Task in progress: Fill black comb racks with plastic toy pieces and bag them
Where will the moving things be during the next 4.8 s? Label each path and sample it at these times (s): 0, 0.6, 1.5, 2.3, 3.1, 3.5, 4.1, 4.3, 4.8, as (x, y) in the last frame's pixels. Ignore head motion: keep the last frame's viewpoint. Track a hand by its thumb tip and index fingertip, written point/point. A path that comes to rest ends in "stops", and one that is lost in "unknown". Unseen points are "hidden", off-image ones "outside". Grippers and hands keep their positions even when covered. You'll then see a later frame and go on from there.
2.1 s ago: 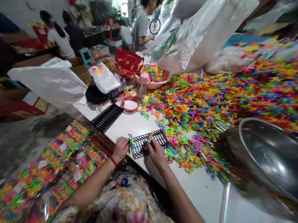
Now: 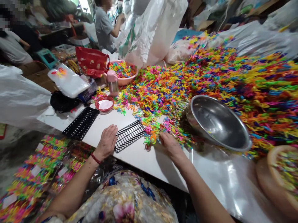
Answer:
orange toy bicycle: hidden (121, 133) hidden hidden (114, 133) (116, 135) (117, 134) (117, 134) (115, 132)
green toy bicycle: hidden (148, 141) (148, 141) (124, 145) (119, 146) stops
left hand: (116, 137)/(120, 129) (114, 138)/(114, 125) (115, 138)/(121, 130) (117, 138)/(121, 125) (114, 145)/(119, 132) (113, 144)/(118, 142) (113, 144)/(120, 140) (111, 147)/(115, 138) (122, 152)/(124, 139)
right hand: (161, 138)/(156, 136) (117, 135)/(117, 136) (153, 144)/(151, 142) (121, 147)/(122, 150) (120, 150)/(117, 150) (120, 150)/(118, 150) (125, 150)/(121, 144) (150, 139)/(149, 135) (150, 136)/(150, 134)

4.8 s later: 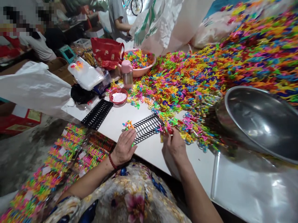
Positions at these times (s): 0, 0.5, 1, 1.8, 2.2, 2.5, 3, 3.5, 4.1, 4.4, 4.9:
black slotted comb rack: (145, 129) (145, 127) (146, 128) (147, 130) (147, 128) (149, 127) (148, 126) (148, 130) (149, 134) (154, 134) (152, 132)
magenta toy bicycle: (169, 129) (140, 141) (137, 143) (137, 143) (137, 143) (137, 143) (137, 143) hidden hidden hidden hidden
pink and blue toy bicycle: hidden (161, 131) (161, 131) (163, 133) (154, 141) (143, 139) (141, 139) (139, 142) (137, 147) stops
yellow and blue toy bicycle: hidden hidden hidden hidden hidden (183, 138) (183, 138) (183, 138) (175, 143) (145, 126) (135, 124)
left hand: (136, 146)/(138, 133) (134, 147)/(134, 132) (136, 146)/(138, 132) (137, 140)/(136, 124) (136, 134)/(138, 120) (136, 134)/(138, 120) (136, 136)/(139, 122) (138, 141)/(142, 136) (138, 134)/(140, 121) (138, 134)/(139, 119) (139, 135)/(142, 123)
right hand: (167, 133)/(167, 131) (135, 141)/(136, 144) (133, 143)/(135, 145) (158, 140)/(161, 138) (148, 142)/(149, 144) (138, 138)/(138, 142) (139, 142)/(138, 144) (156, 141)/(156, 137) (170, 145)/(170, 144) (141, 128)/(141, 130) (134, 133)/(132, 127)

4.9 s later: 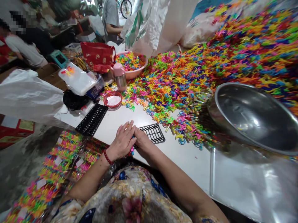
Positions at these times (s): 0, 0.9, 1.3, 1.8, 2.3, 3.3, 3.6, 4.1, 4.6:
green toy bicycle: hidden (151, 127) (138, 131) (138, 131) (137, 131) (134, 134) (134, 134) hidden hidden
yellow toy bicycle: hidden hidden hidden hidden hidden (170, 126) (178, 124) (179, 127) (175, 130)
left hand: (134, 139)/(137, 126) (134, 136)/(136, 122) (134, 137)/(138, 124) (137, 139)/(140, 126) (137, 139)/(141, 126) (136, 129)/(139, 125) (135, 126)/(138, 126) (139, 135)/(139, 129) (138, 130)/(139, 124)
right hand: (130, 136)/(127, 131) (146, 129)/(146, 131) (136, 134)/(132, 131) (135, 134)/(132, 129) (134, 136)/(130, 130) (170, 131)/(170, 129) (182, 127)/(181, 122) (181, 127)/(180, 124) (176, 129)/(174, 126)

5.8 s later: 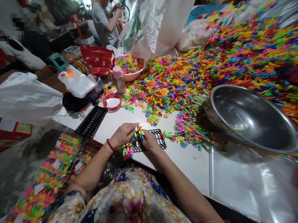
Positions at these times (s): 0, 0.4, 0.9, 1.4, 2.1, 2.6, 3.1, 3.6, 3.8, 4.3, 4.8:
pink and green toy bicycle: hidden hidden hidden hidden hidden (188, 126) (173, 128) (153, 133) (147, 133) (144, 134) (143, 138)
left hand: (135, 131)/(140, 125) (137, 133)/(142, 127) (139, 131)/(142, 125) (141, 145)/(148, 137) (141, 145)/(147, 133) (142, 147)/(146, 133) (142, 147)/(146, 133) (140, 140)/(144, 126) (140, 141)/(145, 128) (142, 144)/(145, 130) (143, 144)/(148, 132)
right hand: (141, 136)/(136, 135) (140, 137)/(134, 135) (174, 138)/(170, 136) (207, 139)/(202, 138) (197, 127)/(200, 125) (190, 127)/(192, 127) (173, 130)/(174, 134) (146, 134)/(146, 134) (141, 133)/(140, 135) (144, 138)/(140, 136) (141, 139)/(139, 136)

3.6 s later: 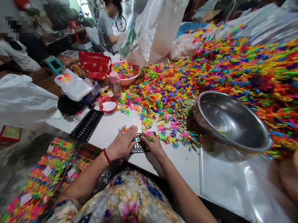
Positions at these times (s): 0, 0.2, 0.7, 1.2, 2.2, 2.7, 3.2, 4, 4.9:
black slotted comb rack: (139, 144) (144, 143) (144, 146) (143, 145) (144, 143) (144, 144) (144, 148) (144, 143) (142, 145)
pink and green toy bicycle: (148, 135) (142, 135) (140, 136) (138, 140) hidden hidden hidden hidden hidden
pink and green toy bicycle: hidden hidden hidden hidden (171, 136) (147, 135) (139, 137) hidden hidden
left hand: (135, 142)/(139, 128) (135, 143)/(140, 129) (138, 146)/(140, 132) (138, 146)/(143, 134) (138, 145)/(142, 132) (138, 147)/(142, 133) (136, 146)/(141, 134) (142, 145)/(145, 133) (139, 146)/(145, 135)
right hand: (141, 136)/(141, 136) (136, 135)/(136, 138) (139, 140)/(136, 138) (137, 141)/(135, 138) (172, 138)/(169, 135) (141, 136)/(140, 137) (140, 143)/(138, 139) (182, 140)/(178, 140) (143, 135)/(140, 134)

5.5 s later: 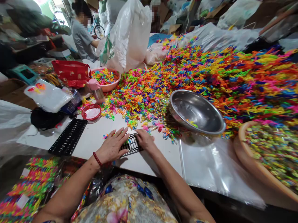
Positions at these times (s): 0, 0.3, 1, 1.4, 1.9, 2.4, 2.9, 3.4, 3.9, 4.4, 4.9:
pink and blue toy bicycle: hidden (148, 126) (140, 128) (133, 135) (131, 139) hidden hidden hidden hidden hidden hidden
pink toy bicycle: hidden hidden hidden hidden hidden (156, 124) (144, 130) (134, 135) hidden hidden hidden
orange and blue toy bicycle: hidden hidden hidden hidden hidden hidden (166, 134) (166, 134) (166, 134) (162, 133) (137, 134)
right hand: (138, 134)/(134, 131) (153, 126)/(150, 127) (141, 129)/(139, 128) (130, 135)/(129, 135) (131, 138)/(127, 138) (155, 128)/(155, 127) (140, 132)/(140, 132) (133, 138)/(130, 135) (145, 136)/(142, 134) (161, 136)/(160, 135) (135, 135)/(133, 134)

